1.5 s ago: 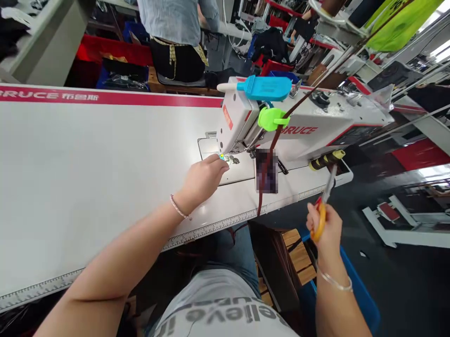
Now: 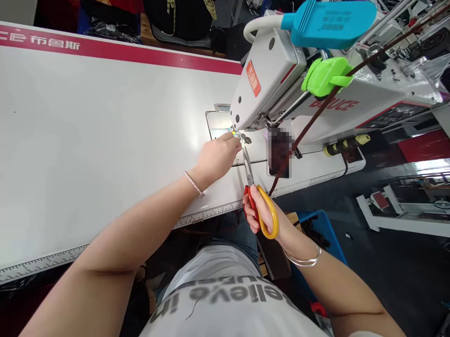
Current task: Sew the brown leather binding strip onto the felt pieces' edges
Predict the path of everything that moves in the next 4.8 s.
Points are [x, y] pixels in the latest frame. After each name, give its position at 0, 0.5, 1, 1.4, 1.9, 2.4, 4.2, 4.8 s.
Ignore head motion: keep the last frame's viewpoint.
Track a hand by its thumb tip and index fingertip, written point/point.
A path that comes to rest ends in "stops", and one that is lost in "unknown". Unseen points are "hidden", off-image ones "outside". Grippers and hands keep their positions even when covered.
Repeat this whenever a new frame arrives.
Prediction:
scissors with red and yellow handles: [254, 193] [253, 192] [259, 196] [314, 196] [312, 165] stops
left hand: [237, 146]/[235, 152] [238, 148]/[237, 152] [236, 147]/[237, 152] [233, 142]/[234, 148] [235, 143]/[233, 149] [235, 145]/[234, 150] [259, 121]/[267, 113] [286, 94]/[280, 100]
right hand: [250, 182]/[243, 202] [250, 183]/[243, 202] [258, 188]/[250, 208] [307, 193]/[305, 205] [306, 169]/[321, 178] [321, 163]/[325, 157] [245, 146]/[244, 157] [244, 147]/[242, 158]

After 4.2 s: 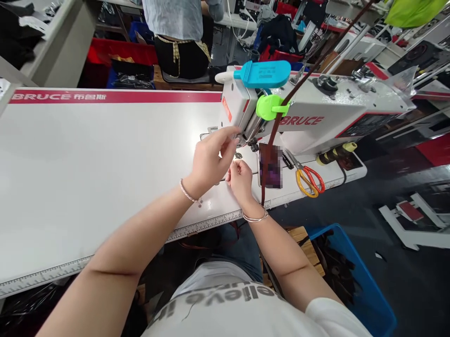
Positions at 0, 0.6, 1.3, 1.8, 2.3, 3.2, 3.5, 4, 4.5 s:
left hand: [233, 141]/[239, 134] [248, 120]/[249, 124] [243, 164]/[239, 165] unknown

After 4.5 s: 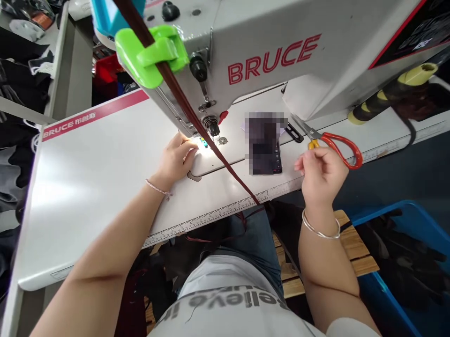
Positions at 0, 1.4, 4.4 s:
right hand: [305, 150]/[299, 161] [304, 133]/[295, 139] [301, 141]/[301, 143]

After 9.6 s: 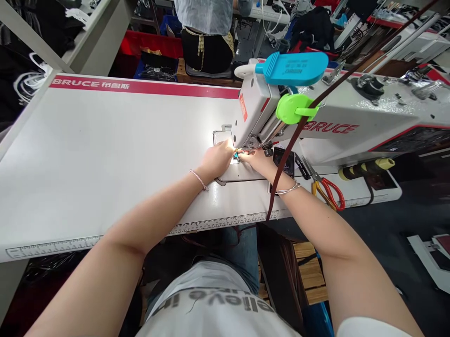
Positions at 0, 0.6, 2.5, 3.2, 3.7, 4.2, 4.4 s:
left hand: [231, 152]/[228, 158] [232, 151]/[228, 157] [260, 135]/[269, 132] [255, 132]/[257, 139] [248, 137]/[250, 144] [228, 155]/[230, 148] [210, 180]/[212, 175]
right hand: [241, 155]/[245, 157] [238, 153]/[241, 154] [252, 151]/[255, 152] [254, 151]/[255, 150] [257, 155]/[257, 154] [252, 149]/[257, 154] [263, 151]/[265, 155]

